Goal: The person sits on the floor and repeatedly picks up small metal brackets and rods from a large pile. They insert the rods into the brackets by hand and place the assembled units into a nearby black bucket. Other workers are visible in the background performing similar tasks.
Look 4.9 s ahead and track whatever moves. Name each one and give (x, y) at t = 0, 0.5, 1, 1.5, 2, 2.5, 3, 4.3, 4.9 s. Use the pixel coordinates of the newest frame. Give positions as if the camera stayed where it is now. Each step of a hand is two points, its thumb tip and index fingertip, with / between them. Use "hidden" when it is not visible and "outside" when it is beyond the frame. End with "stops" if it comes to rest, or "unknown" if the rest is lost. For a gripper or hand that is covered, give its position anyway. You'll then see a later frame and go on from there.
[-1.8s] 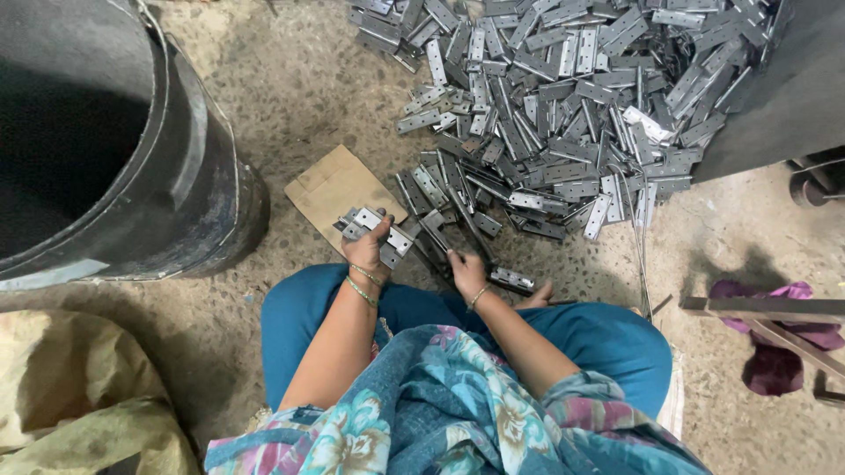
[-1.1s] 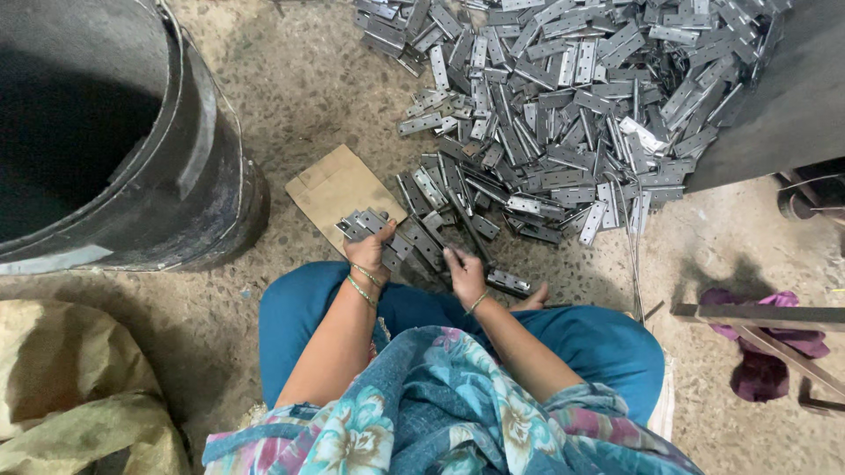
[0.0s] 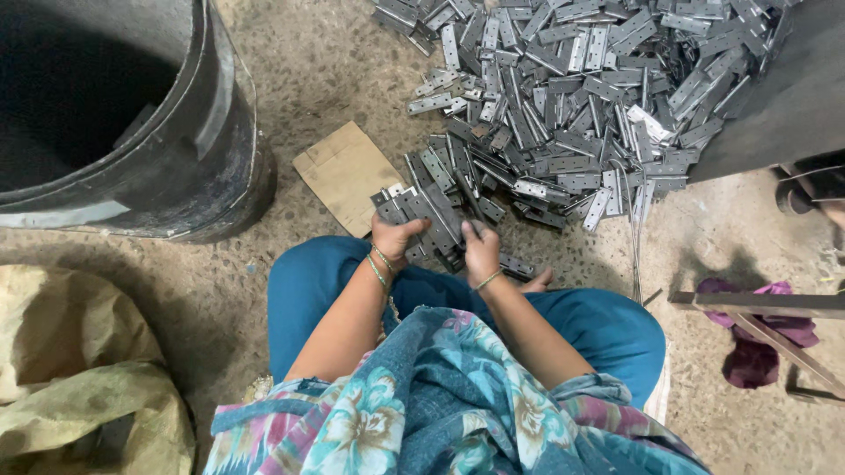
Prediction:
stack of metal hinges: (403, 214) (398, 210) (385, 198) (381, 200) (395, 213) (395, 212) (389, 216) (391, 214) (423, 202)
grey metal hinge: (442, 215) (413, 208) (393, 193) (390, 196) hidden hidden hidden hidden hidden
grey metal hinge: hidden hidden hidden (531, 195) (504, 197) (454, 236) (444, 229) (444, 232) (518, 202)
left hand: (424, 222)/(413, 203) (391, 200)/(395, 188) (391, 193)/(390, 184) (389, 193)/(387, 186) (402, 207)/(398, 197) (402, 203)/(396, 195) (397, 209)/(389, 192) (406, 212)/(400, 199) (445, 212)/(431, 196)
right hand: (463, 222)/(457, 223) (420, 244)/(417, 226) (498, 196)/(494, 171) (517, 213)/(511, 202) (500, 206)/(513, 199) (469, 237)/(463, 249) (466, 234)/(464, 236) (466, 241)/(465, 242) (542, 229)/(501, 217)

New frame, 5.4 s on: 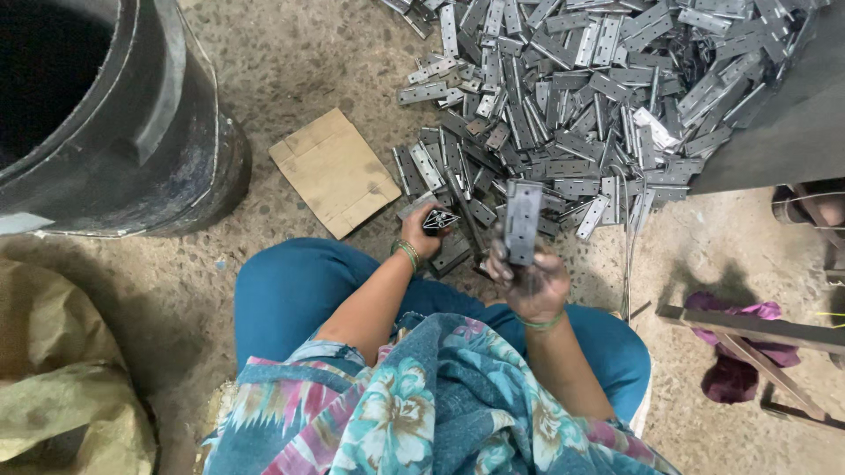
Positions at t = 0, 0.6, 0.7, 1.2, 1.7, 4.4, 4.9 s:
grey metal hinge: (522, 222) (459, 236) (466, 227) (453, 230) (456, 217) hidden hidden
right hand: (539, 259)/(502, 235) (483, 253)/(471, 256) (479, 254)/(462, 260) (473, 253)/(457, 258) (466, 250)/(451, 261) (580, 200)/(569, 194) (558, 189)/(543, 192)

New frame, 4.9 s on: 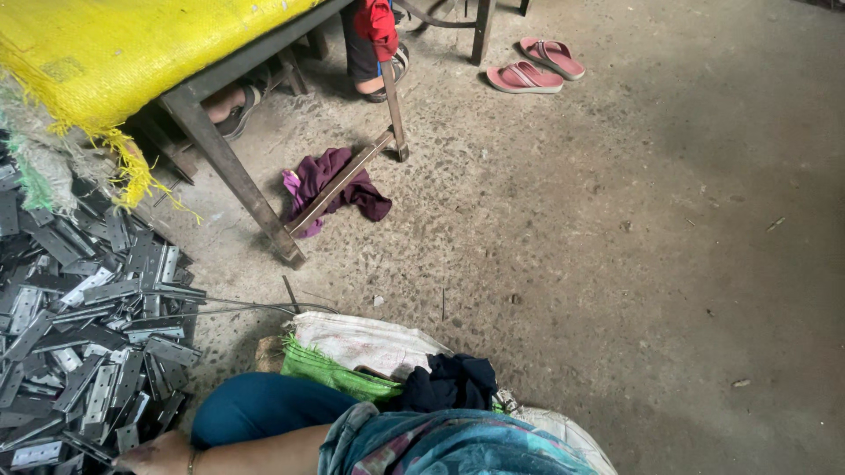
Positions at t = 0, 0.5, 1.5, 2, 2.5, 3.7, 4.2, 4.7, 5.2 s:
grey metal hinge: hidden hidden (132, 459) outside outside outside outside outside outside
right hand: (96, 461)/(110, 464) (133, 460)/(138, 462) (157, 453)/(156, 470) outside outside outside outside outside outside

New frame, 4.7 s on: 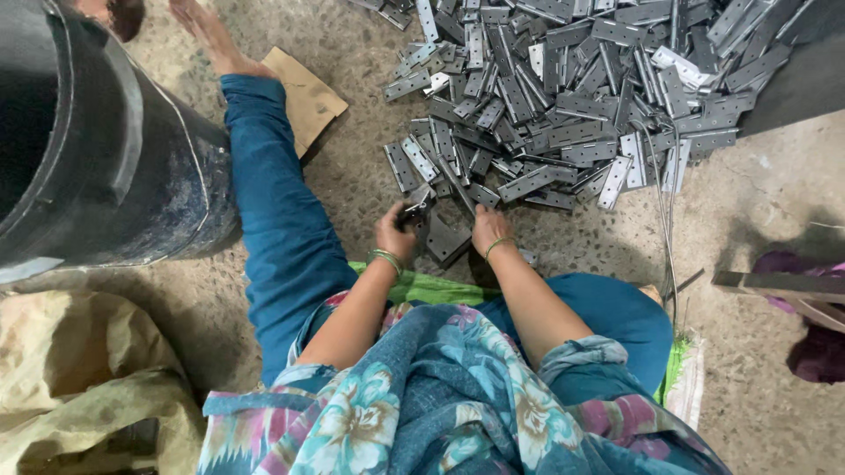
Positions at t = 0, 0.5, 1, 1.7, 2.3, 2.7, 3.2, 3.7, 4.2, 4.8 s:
grey metal hinge: (415, 211) (424, 216) (424, 227) hidden hidden hidden hidden hidden hidden hidden
shiny metal hinge: (527, 260) (527, 260) (527, 260) (498, 251) (501, 217) (449, 219) (426, 224) (428, 224) (412, 223) (417, 211)
thick metal rod: (458, 190) (465, 212) (439, 216) (493, 214) (493, 214) (493, 214) (493, 214) (493, 214) (493, 214) (467, 219)
left hand: (411, 221)/(412, 207) (413, 231)/(423, 212) (414, 236)/(425, 214) (261, 97)/(223, 74) (321, 191)/(296, 165) (396, 243)/(393, 225) (379, 237)/(375, 223) (400, 236)/(394, 221) (410, 237)/(407, 232) (413, 239)/(411, 226)
right hand: (480, 225)/(483, 214) (462, 239)/(469, 231) (457, 238)/(469, 236) (508, 251)/(507, 247) (495, 225)/(502, 214) (456, 217)/(442, 211) (428, 237)/(433, 230) (431, 231)/(431, 227) (420, 241)/(419, 243) (504, 232)/(507, 221)

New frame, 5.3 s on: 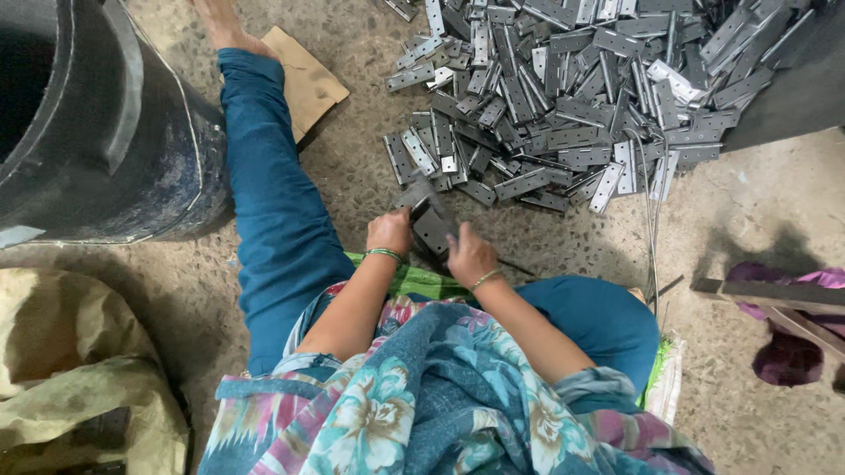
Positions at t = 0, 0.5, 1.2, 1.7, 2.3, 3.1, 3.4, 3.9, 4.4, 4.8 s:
shiny metal hinge: (417, 208) (415, 215) (420, 216) (423, 203) (422, 220) (400, 214) (401, 214) (404, 203) (415, 205) (407, 210)
thick metal rod: (445, 222) (430, 211) (424, 205) (451, 198) (430, 214) (425, 227) (430, 225) (465, 196) (466, 187) (413, 216)
left hand: (403, 227)/(405, 219) (400, 228)/(402, 220) (406, 227)/(408, 222) (408, 227)/(409, 224) (409, 230)/(405, 223) (400, 226)/(380, 228) (397, 229)/(377, 227) (402, 216)/(400, 200) stops
right hand: (451, 238)/(463, 233) (447, 237)/(457, 235) (443, 233)/(454, 232) (451, 231)/(461, 225) (448, 238)/(460, 238) (458, 245)/(472, 249) (459, 246)/(470, 243) (488, 219)/(498, 221) (486, 220)/(488, 232) (442, 234)/(451, 240)

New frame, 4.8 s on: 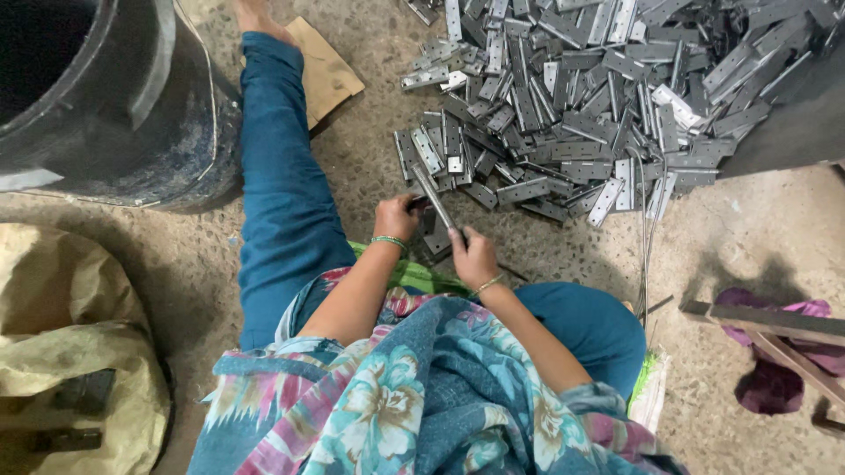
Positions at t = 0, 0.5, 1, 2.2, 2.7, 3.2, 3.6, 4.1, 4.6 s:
thick metal rod: (436, 202) (458, 188) (482, 217) hidden (506, 233) stops
grey metal hinge: hidden hidden hidden (464, 188) (439, 191) (427, 215) (410, 214) (372, 216) (362, 222)
left hand: (416, 205)/(418, 192) (415, 209)/(418, 194) (413, 207)/(412, 200) (362, 188)/(362, 186) (370, 198)/(369, 199) (379, 199)/(377, 196) (405, 211)/(405, 204) (368, 211)/(370, 206) (361, 214)/(364, 209)
right hand: (453, 227)/(460, 234) (463, 222)/(469, 234) (500, 236)/(508, 223) (463, 196)/(456, 191) (443, 198)/(443, 190) (436, 212)/(441, 211) (423, 221)/(424, 212) (542, 213)/(548, 193) (550, 197)/(552, 183)

